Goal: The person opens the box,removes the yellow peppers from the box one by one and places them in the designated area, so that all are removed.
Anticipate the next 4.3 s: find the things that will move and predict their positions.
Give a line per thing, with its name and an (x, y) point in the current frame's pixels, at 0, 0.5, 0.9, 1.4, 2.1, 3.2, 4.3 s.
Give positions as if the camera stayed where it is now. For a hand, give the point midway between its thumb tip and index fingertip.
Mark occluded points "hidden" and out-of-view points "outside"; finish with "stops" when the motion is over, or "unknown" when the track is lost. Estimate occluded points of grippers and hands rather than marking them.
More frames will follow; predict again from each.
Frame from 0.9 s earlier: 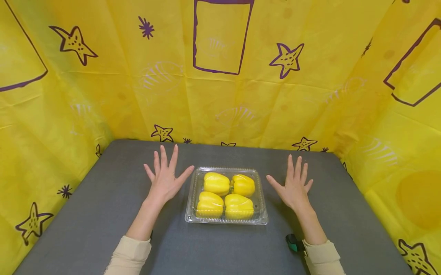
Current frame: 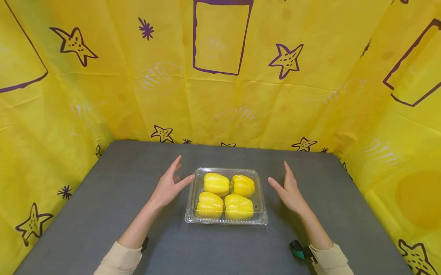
left hand: (183, 166) (187, 174) (190, 181) (192, 190) (196, 199) (199, 202) (201, 202)
right hand: (277, 170) (269, 176) (264, 183) (260, 191) (255, 200) (251, 205) (250, 204)

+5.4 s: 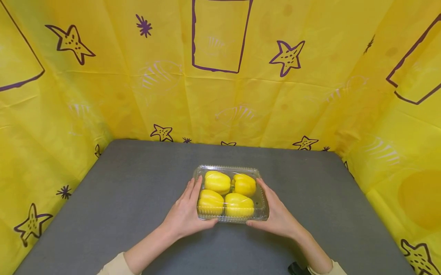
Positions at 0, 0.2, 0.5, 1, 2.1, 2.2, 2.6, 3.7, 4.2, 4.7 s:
left hand: (206, 199) (206, 198) (204, 199) (202, 199) (198, 202) (198, 202) (198, 202) (196, 203) stops

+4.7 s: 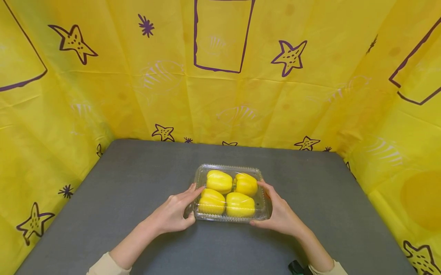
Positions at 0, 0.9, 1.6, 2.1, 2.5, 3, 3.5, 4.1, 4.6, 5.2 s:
right hand: (252, 204) (253, 203) (253, 202) (253, 200) (255, 194) (257, 182) (259, 171) (261, 166) (262, 161) (259, 155)

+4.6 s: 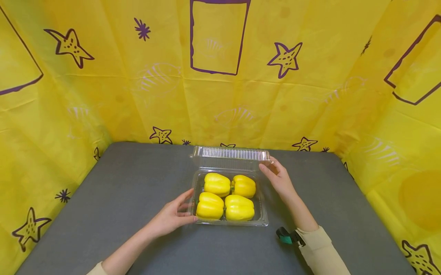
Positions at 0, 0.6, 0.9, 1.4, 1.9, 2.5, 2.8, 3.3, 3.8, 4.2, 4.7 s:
right hand: (259, 163) (257, 156) (256, 155) (256, 158) (254, 162) (253, 167) (252, 169) (257, 171) (258, 173) (253, 182) (244, 202)

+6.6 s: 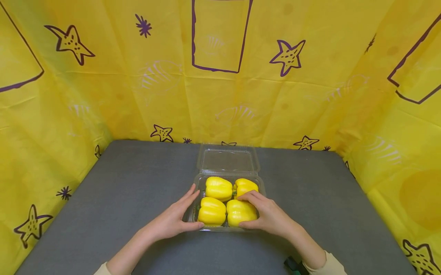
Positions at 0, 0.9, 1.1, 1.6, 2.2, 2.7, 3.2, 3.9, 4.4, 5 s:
yellow bell pepper: (242, 213) (242, 213) (242, 213) (243, 212) (245, 210) (247, 206) (248, 201) (254, 191) (264, 183) (273, 175)
right hand: (236, 215) (236, 215) (237, 214) (238, 214) (242, 212) (244, 206) (247, 201) (255, 191) (265, 183) (276, 172)

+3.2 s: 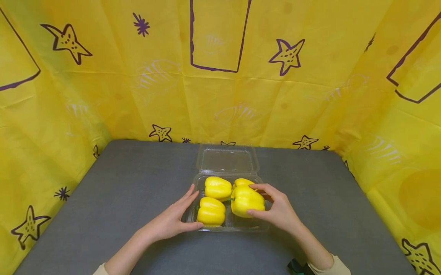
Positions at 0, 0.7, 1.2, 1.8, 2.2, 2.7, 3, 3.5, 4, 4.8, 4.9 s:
yellow bell pepper: (247, 202) (254, 192) (263, 183) (272, 175) (274, 173) (275, 171) (273, 170) (272, 171) stops
right hand: (246, 201) (254, 191) (264, 183) (275, 172) (278, 169) (278, 166) (277, 166) (275, 166) stops

